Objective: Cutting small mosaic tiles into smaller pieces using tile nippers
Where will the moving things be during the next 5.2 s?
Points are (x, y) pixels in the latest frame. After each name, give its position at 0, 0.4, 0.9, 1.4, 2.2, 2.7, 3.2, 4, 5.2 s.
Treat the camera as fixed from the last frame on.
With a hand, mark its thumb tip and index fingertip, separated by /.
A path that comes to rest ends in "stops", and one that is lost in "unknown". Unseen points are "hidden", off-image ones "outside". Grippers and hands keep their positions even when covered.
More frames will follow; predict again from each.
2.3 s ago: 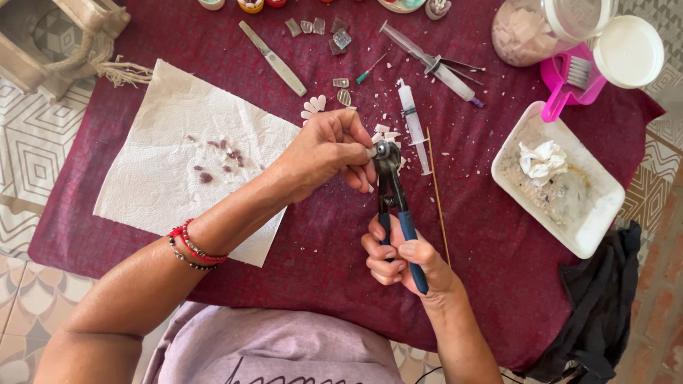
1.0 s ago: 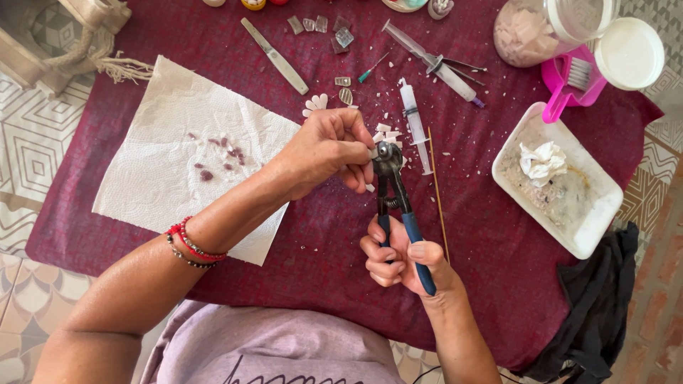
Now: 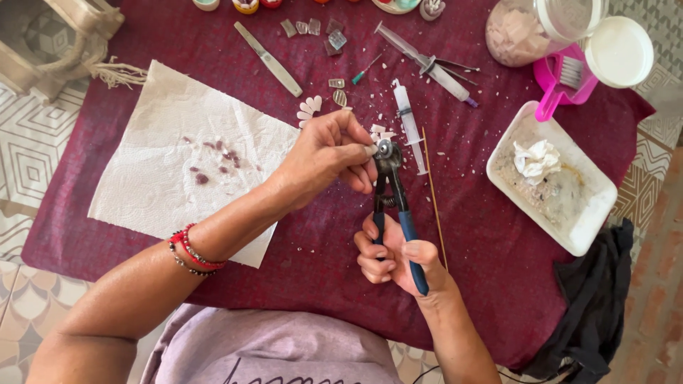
blue-handled tile nippers: (392, 198) (390, 198) (388, 198) (387, 197) (397, 192) (396, 197) (393, 198) (393, 202) (408, 193)
right hand: (406, 255)/(370, 234) (400, 254)/(368, 235) (393, 250)/(367, 233) (389, 250)/(368, 232) (407, 250)/(374, 229) (409, 257)/(373, 233) (406, 257)/(374, 235) (402, 264)/(366, 236) (414, 250)/(380, 225)

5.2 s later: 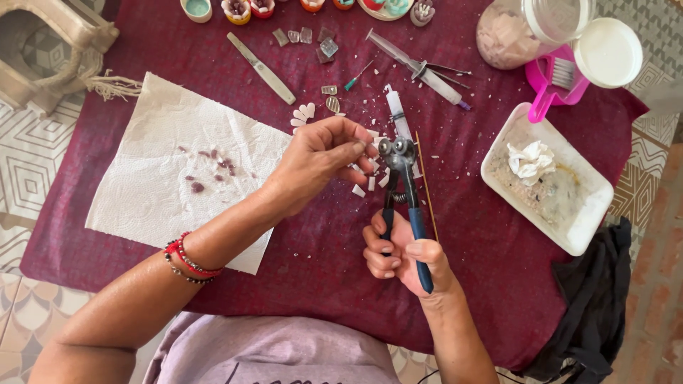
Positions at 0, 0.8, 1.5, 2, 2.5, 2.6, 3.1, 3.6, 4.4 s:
blue-handled tile nippers: (401, 196) (392, 199) (389, 203) (394, 200) (386, 202) stops
left hand: (363, 146)/(373, 141) (368, 160)/(366, 148) (369, 162)/(368, 151) (364, 146)/(361, 140) (369, 162)/(366, 152) stops
right hand: (408, 254)/(375, 228) (397, 257)/(368, 232) (384, 263)/(365, 232) (392, 258)/(371, 230) (395, 260)/(365, 235) (393, 260)/(364, 236) (389, 258)/(368, 236) (381, 256)/(366, 236) (387, 251)/(370, 236)

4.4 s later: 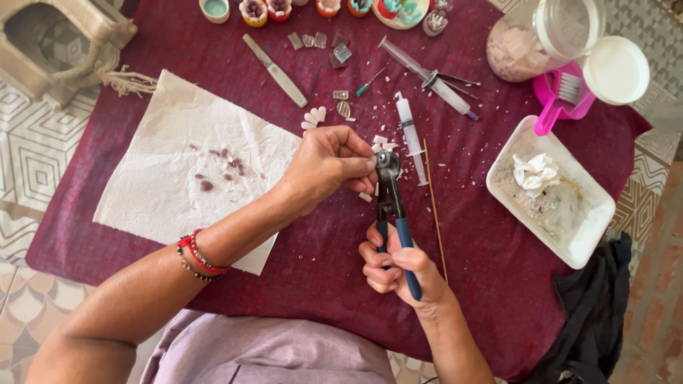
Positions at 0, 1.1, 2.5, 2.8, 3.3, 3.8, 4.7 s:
right hand: (393, 256)/(376, 241) (398, 270)/(374, 247) (399, 263)/(372, 241) (396, 263)/(373, 242) (390, 260)/(373, 242) (400, 255)/(376, 239) (384, 253)/(378, 241)

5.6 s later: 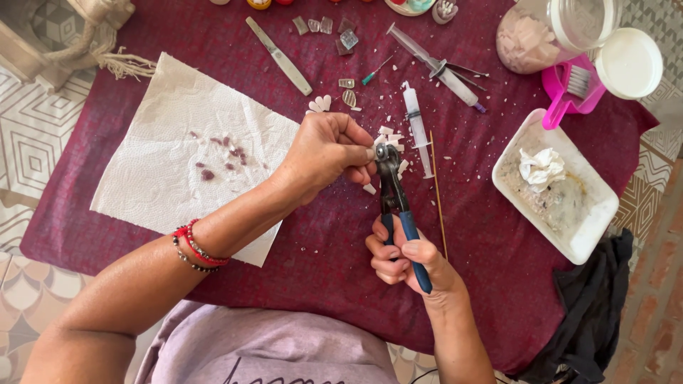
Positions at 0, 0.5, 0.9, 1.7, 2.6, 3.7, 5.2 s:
small pale pink tile piece: (371, 154) (373, 150) (376, 151) (373, 153) (373, 149) (371, 148) (382, 144)
right hand: (404, 252)/(379, 235) (389, 245)/(381, 236) (414, 245)/(382, 232) (406, 254)/(373, 238) (407, 248)/(379, 233) (402, 254)/(378, 237) (422, 252)/(382, 231)

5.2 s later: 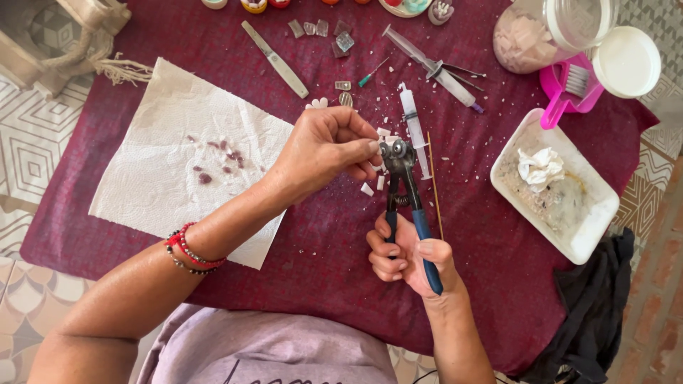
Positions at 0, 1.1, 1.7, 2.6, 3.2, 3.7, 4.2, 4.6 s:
blue-handled tile nippers: (403, 198) (395, 205) (395, 205) (392, 207) stops
small pale pink tile piece: (378, 145) (376, 153) (374, 153) (373, 154) stops
right hand: (419, 254)/(380, 233) (408, 262)/(377, 241) (406, 257)/(382, 240) (405, 263)/(377, 242) (397, 262)/(375, 241) (399, 258)/(380, 241) (407, 266)/(372, 243) (404, 267)/(373, 245)

